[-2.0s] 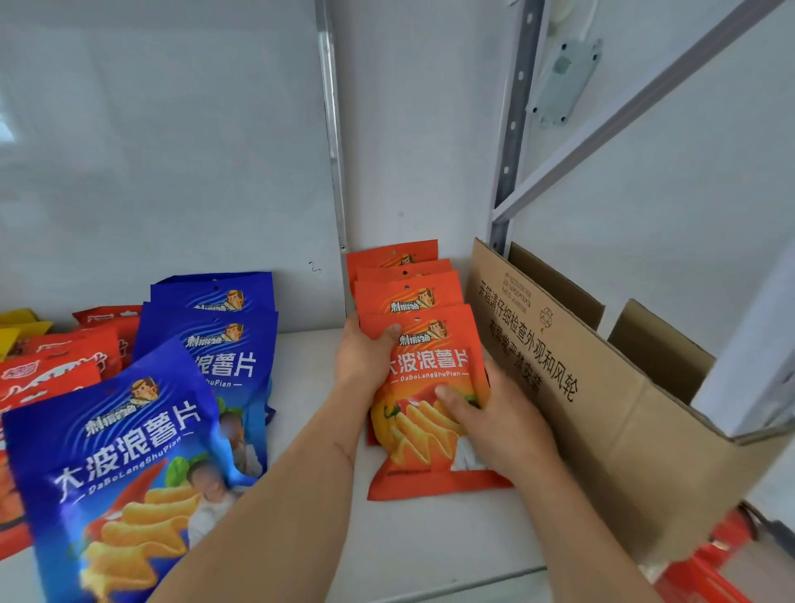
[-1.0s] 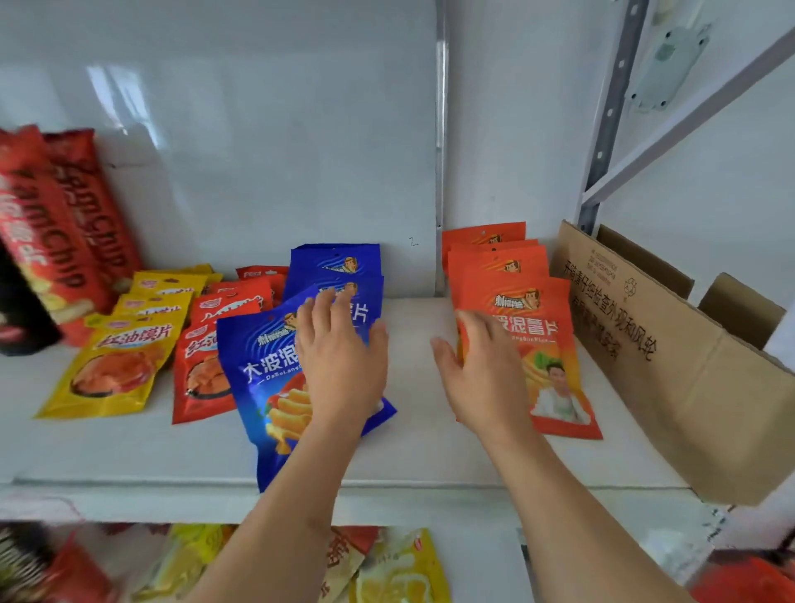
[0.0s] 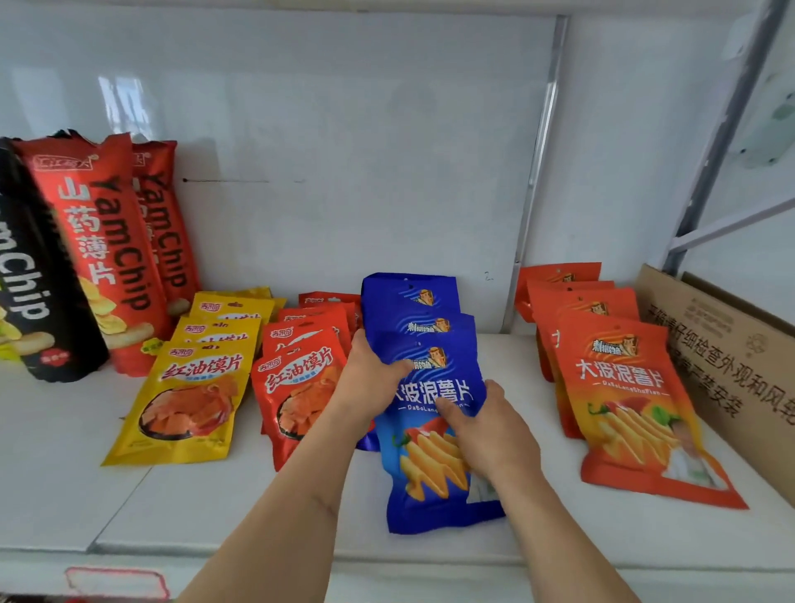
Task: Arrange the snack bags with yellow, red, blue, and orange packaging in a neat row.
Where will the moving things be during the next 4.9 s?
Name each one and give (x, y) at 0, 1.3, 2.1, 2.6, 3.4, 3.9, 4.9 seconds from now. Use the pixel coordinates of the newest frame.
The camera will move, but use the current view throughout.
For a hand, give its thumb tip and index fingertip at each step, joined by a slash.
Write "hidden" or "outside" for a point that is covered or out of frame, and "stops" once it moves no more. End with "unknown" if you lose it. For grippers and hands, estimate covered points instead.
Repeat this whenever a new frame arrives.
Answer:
blue potato chip bag: (435, 429) (461, 410) (461, 399) (465, 393) (477, 399) stops
flat red snack bag: (298, 395) (298, 395) (298, 395) (298, 395) (310, 405) (314, 395) (329, 397)
left hand: (410, 356)/(381, 335) (445, 339)/(429, 339) (432, 337)/(422, 341) (400, 326)/(370, 317) (308, 371)/(286, 362) (316, 343)/(290, 338) (339, 343)/(325, 334)
right hand: (435, 393)/(470, 388) (485, 359)/(509, 368) (467, 392)/(513, 374) (484, 391)/(519, 383) (325, 386)/(369, 377) (318, 370)/(368, 362) (333, 373)/(377, 365)

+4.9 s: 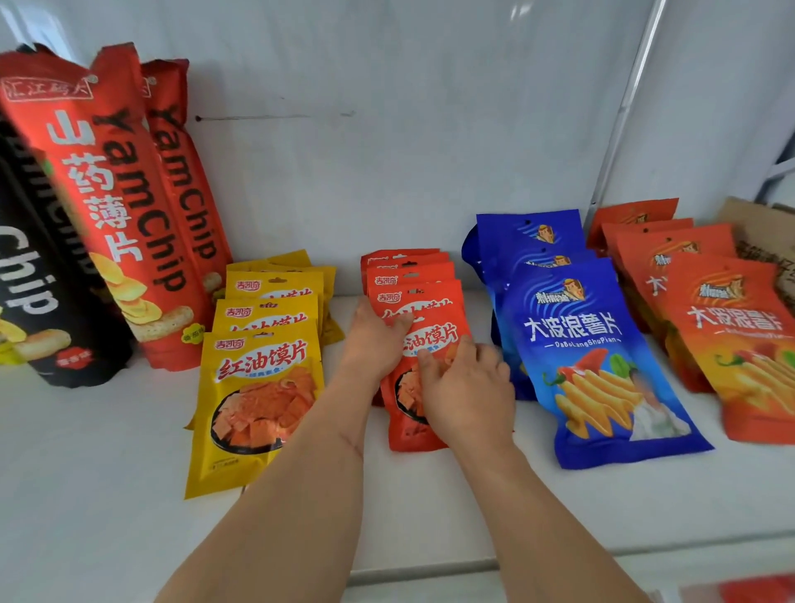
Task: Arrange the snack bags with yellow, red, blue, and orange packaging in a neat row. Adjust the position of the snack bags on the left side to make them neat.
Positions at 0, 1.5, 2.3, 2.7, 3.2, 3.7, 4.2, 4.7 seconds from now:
flat red snack bag: (420, 373) (451, 368) stops
flat yellow snack bag: (257, 408) (273, 407) (287, 405) (284, 400) (299, 382) (302, 379) (329, 383) (329, 383)
tall black YamChip bag: (31, 267) (31, 267) (31, 267) (31, 267) (31, 267) (31, 267) (31, 267) (6, 224)
left hand: (411, 310)/(387, 301) (268, 354)/(254, 330) (271, 289)/(270, 290) (278, 304)/(272, 299) (278, 318)/(275, 307) (269, 325)/(261, 319) (121, 358)/(128, 349) (77, 346)/outside
right hand: (427, 346)/(467, 332) (281, 363)/(334, 344) (293, 347)/(338, 324) (271, 378)/(328, 345) (288, 370)/(329, 346) (295, 377)/(320, 368) (168, 359)/(194, 328) (84, 289)/(175, 249)

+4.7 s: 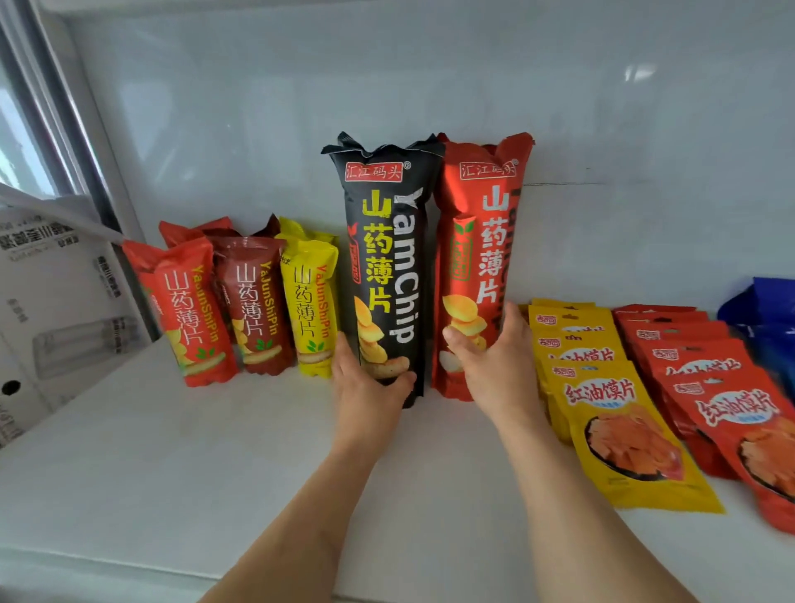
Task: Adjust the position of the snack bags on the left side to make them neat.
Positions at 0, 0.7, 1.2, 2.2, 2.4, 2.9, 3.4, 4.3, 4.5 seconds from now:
tall black YamChip bag: (385, 267) (387, 262) (383, 268) (383, 268) (381, 240) stops
small yellow yam chip bag: (311, 305) (311, 305) (311, 305) (311, 305) (311, 305) (295, 309) (292, 309) (183, 298) (183, 298)
left hand: (414, 371)/(344, 328) (417, 368)/(352, 335) (417, 370)/(363, 337) (389, 375)/(334, 345) (333, 353)/(310, 335) (312, 359)/(307, 354) (300, 356)/(289, 347) (209, 326)/(167, 304) (206, 322)/(170, 299)
right hand: (447, 325)/(502, 296) (447, 332)/(503, 298) (452, 332)/(507, 299) (414, 323)/(468, 284) (332, 318)/(360, 281) (261, 273)/(279, 233) (300, 275)/(303, 248) (227, 278)/(227, 227) (230, 277)/(228, 227)

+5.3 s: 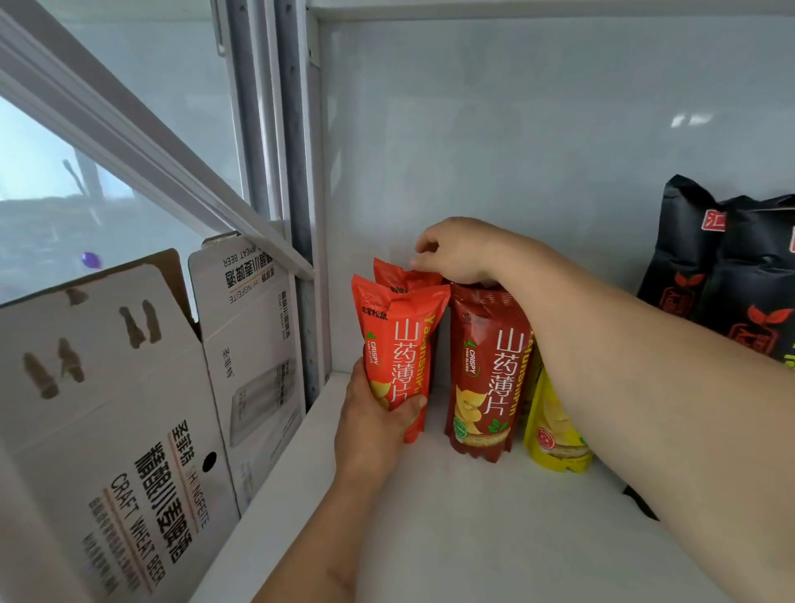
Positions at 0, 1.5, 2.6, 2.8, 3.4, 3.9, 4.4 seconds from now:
small yellow yam chip bag: (556, 429) (556, 429) (556, 429) (556, 429) (591, 386) (576, 383) (588, 389)
small maroon yam chip bag: (488, 370) (495, 366) (490, 361) (490, 361) (483, 359) (480, 358) (478, 355)
left hand: (427, 391)/(371, 353) (495, 381)/(438, 325) (512, 399)/(438, 347) (515, 402)/(438, 349) (506, 429)/(442, 385) (496, 429)/(440, 392) (490, 443)/(443, 405)
right hand: (408, 259)/(422, 254) (480, 278)/(478, 266) (473, 278)/(487, 282) (498, 259)/(505, 251) (539, 390)/(640, 364) (533, 430)/(587, 423) (539, 448)/(612, 436)

